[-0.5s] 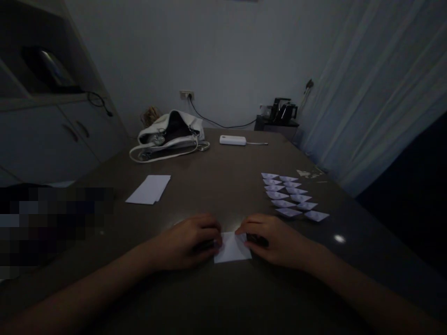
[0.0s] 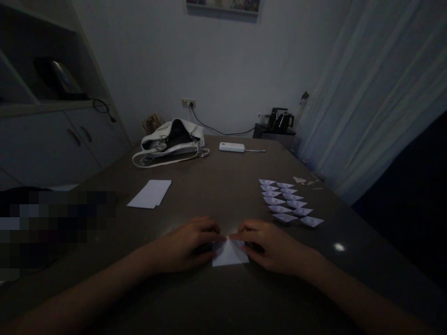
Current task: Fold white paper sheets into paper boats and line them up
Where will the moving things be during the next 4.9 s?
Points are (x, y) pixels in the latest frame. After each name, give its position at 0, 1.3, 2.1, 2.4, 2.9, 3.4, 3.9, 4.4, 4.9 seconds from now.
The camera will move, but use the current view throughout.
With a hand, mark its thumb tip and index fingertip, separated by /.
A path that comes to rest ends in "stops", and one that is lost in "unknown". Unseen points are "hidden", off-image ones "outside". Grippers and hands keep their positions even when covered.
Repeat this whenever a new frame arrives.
folded white paper sheet: (230, 250) (229, 250) (230, 250) (229, 250) (229, 250) (229, 250) (228, 251) (226, 276) (226, 276)
left hand: (215, 254)/(228, 245) (214, 253)/(227, 244) (217, 248)/(227, 243) (217, 248)/(226, 245) (220, 247)/(234, 238) (217, 243)/(218, 245) (214, 242)/(211, 245) (217, 250)/(229, 256) (218, 251)/(228, 252)
right hand: (247, 247)/(229, 240) (245, 254)/(229, 241) (246, 250)/(227, 241) (252, 241)/(236, 242) (253, 242)/(239, 244) (252, 241)/(240, 243) (255, 238)/(245, 241) (232, 249)/(234, 248) (244, 281)/(251, 271)

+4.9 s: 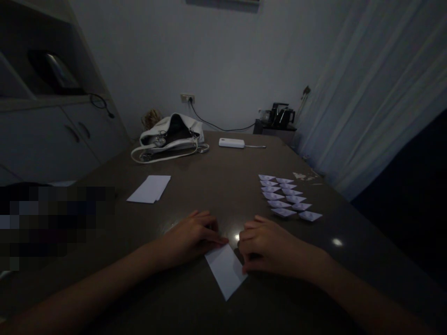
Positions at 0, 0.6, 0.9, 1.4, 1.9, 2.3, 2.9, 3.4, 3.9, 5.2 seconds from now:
folded white paper sheet: (226, 268) (221, 226) (225, 230) (223, 235) (222, 212) (223, 215) (224, 215) (224, 216) (224, 216) (221, 212)
left hand: (217, 244)/(228, 245) (209, 220)/(207, 218) (215, 221)/(211, 221) (220, 216)/(215, 215) (224, 201)/(227, 199) (225, 211)/(227, 204) (224, 212)/(225, 204) (225, 210)/(225, 204) (225, 210)/(225, 205) (222, 206)/(225, 199)
right hand: (243, 273)/(250, 264) (238, 241)/(224, 230) (237, 229)/(232, 217) (235, 228)/(225, 222) (227, 204)/(231, 208) (227, 204)/(231, 207) (228, 206)/(227, 210) (228, 206)/(228, 210) (228, 207)/(228, 209) (227, 213)/(229, 211)

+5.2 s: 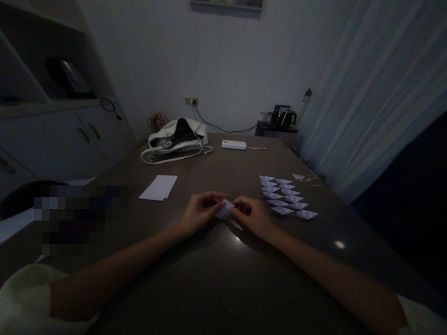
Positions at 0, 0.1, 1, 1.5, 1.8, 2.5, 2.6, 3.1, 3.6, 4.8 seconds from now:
folded white paper sheet: (224, 209) (224, 209) (225, 210) (225, 210) (225, 210) (225, 209) (223, 207) (223, 216) (223, 217) (225, 231)
left hand: (226, 204)/(227, 197) (225, 203)/(227, 196) (226, 204)/(227, 196) (224, 203)/(224, 195) (225, 203)/(224, 196) (224, 203)/(223, 196) (223, 201)/(222, 194) (230, 209)/(227, 210) (226, 203)/(221, 208) (224, 229)/(227, 222)
right hand: (229, 210)/(231, 209) (230, 208)/(231, 210) (234, 203)/(235, 210) (230, 206)/(234, 215) (229, 208)/(232, 219) (226, 212)/(228, 226) (226, 213)/(227, 226) (225, 221)/(228, 233) (229, 213)/(235, 226) (237, 241)/(239, 237)

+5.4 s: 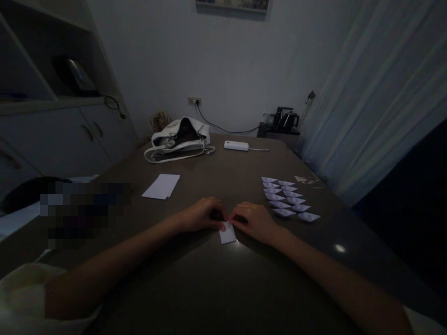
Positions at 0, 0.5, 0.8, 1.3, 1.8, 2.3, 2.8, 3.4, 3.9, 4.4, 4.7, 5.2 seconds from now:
left hand: (228, 230)/(226, 221) (227, 225)/(227, 221) (220, 229)/(227, 220) (230, 226)/(225, 222) (226, 220)/(225, 217) (225, 218)/(218, 215) (221, 220)/(227, 221) (223, 225)/(229, 223) (224, 225)/(229, 226) (223, 228)/(224, 229) stops
right hand: (232, 223)/(232, 222) (236, 214)/(234, 216) (228, 235)/(234, 227) (227, 232)/(230, 219) (242, 222)/(234, 214) stops

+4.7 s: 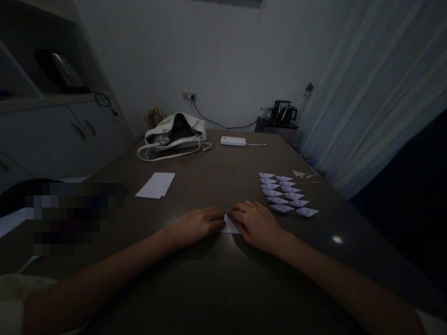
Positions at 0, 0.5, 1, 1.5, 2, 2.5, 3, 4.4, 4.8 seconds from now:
left hand: (220, 226)/(221, 228) (221, 226)/(221, 230) (222, 225)/(221, 230) (222, 218)/(226, 217) (222, 222)/(225, 219) (222, 224)/(227, 219) (214, 228)/(219, 228) (217, 232)/(228, 232) (218, 232)/(229, 232)
right hand: (236, 220)/(229, 218) (237, 221)/(231, 219) (235, 221)/(230, 220) (236, 222)/(230, 220) (231, 219)/(231, 221) (233, 219)/(229, 220) (232, 218)/(228, 217) (234, 213)/(236, 212) (234, 216)/(233, 218)

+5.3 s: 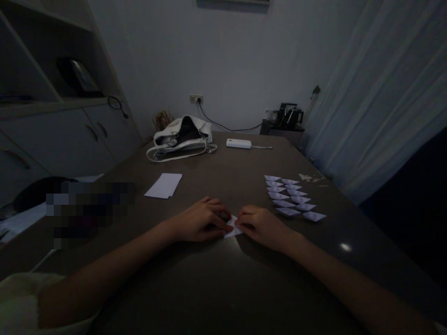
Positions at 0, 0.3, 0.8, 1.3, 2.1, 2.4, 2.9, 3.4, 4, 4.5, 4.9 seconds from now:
left hand: (224, 234)/(234, 233) (224, 235)/(233, 234) (224, 235)/(234, 235) (224, 235)/(231, 235) (225, 237)/(233, 235) (226, 237)/(233, 236) (227, 235)/(230, 236) (229, 234)/(231, 234) (229, 244)/(231, 234) (229, 240)/(236, 223) (233, 240)/(237, 227)
right hand: (240, 225)/(237, 229) (240, 226)/(236, 229) (240, 225)/(234, 227) (238, 225)/(234, 228) (238, 225)/(232, 226) (238, 225)/(232, 226) (242, 223)/(234, 225) (255, 232)/(243, 224) (252, 232)/(248, 226) (246, 237)/(240, 230) (245, 237)/(242, 233)

